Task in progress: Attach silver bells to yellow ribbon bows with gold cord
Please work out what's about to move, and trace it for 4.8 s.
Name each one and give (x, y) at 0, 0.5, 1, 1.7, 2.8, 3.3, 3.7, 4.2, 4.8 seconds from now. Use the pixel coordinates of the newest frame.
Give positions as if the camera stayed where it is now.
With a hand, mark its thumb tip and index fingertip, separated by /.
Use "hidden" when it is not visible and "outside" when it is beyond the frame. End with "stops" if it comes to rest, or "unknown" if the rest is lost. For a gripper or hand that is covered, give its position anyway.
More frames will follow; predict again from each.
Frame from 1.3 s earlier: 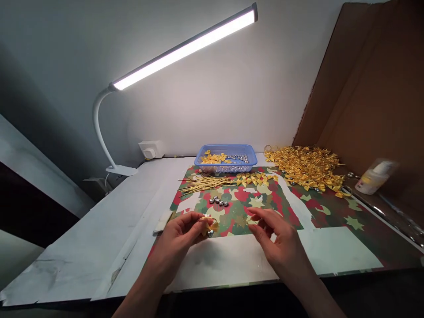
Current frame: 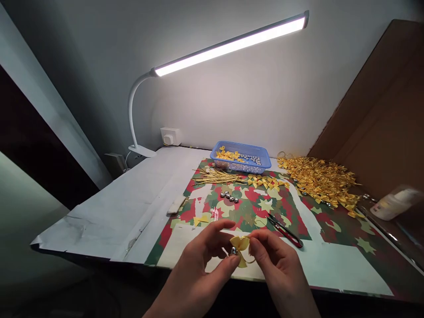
yellow ribbon bow with silver bell and gold cord: (239, 246) (233, 244) (241, 244) (234, 246) (246, 262) (244, 254) (237, 256) (238, 262) (238, 260)
left hand: (241, 253)/(237, 226) (231, 229)/(236, 224) (238, 230)/(241, 227) (231, 238)/(231, 228) (234, 236)/(243, 241) (233, 245)/(240, 234) (251, 255)/(246, 260) (240, 249)/(239, 255) (240, 248)/(239, 254)
right hand: (250, 238)/(245, 249) (245, 250)/(242, 256) (258, 247)/(248, 253) (240, 245)/(235, 257) (260, 244)/(256, 265) (261, 241)/(257, 262) (252, 241)/(248, 267) (261, 240)/(258, 268) (254, 258)/(250, 250)

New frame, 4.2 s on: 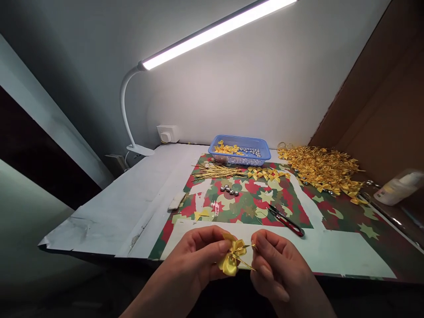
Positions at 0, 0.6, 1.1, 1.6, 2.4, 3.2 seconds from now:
yellow ribbon bow with silver bell and gold cord: (233, 254) (234, 253) (232, 247) (226, 237) (233, 240) (263, 249)
left hand: (237, 242)/(236, 247) (238, 241)/(237, 247) (230, 244)/(233, 248) (215, 237)/(226, 238) (218, 236)/(231, 225) (256, 243)/(258, 228)
right hand: (258, 232)/(256, 258) (252, 249)/(247, 241) (251, 237)/(249, 251) (266, 243)/(244, 229) (248, 248)/(237, 238) (277, 234)/(273, 246)

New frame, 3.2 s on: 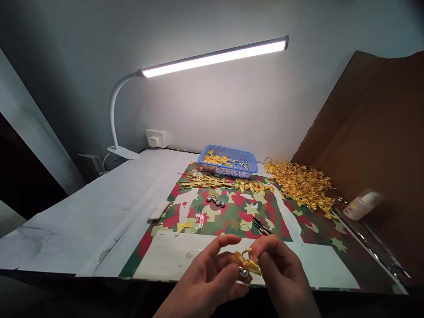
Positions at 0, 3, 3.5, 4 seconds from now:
right hand: (261, 249)/(257, 261) (328, 204)/(331, 199) (285, 232)/(282, 236) (256, 227)/(251, 234)

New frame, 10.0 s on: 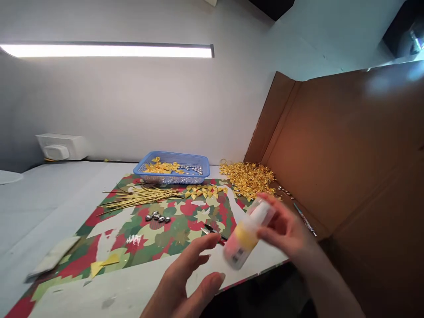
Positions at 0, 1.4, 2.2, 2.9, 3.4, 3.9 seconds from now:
white bottle wound with yellow thread: (246, 234) (116, 317) (107, 312) outside (59, 289) (67, 294)
right hand: (253, 229)/(253, 197) (159, 300)/(154, 293) (232, 229)/(235, 240) unknown

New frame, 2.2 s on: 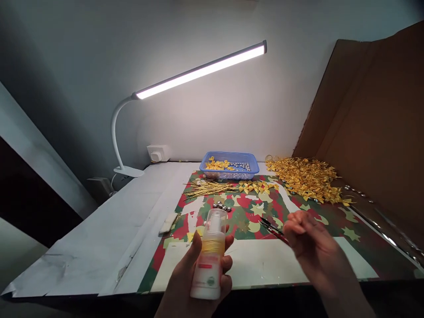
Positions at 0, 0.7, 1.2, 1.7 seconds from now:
white bottle wound with yellow thread: (210, 255) (162, 236) (190, 231) (192, 235)
left hand: (205, 231)/(221, 231) (158, 221)/(177, 218) (187, 216)/(204, 209) (180, 216)/(212, 210)

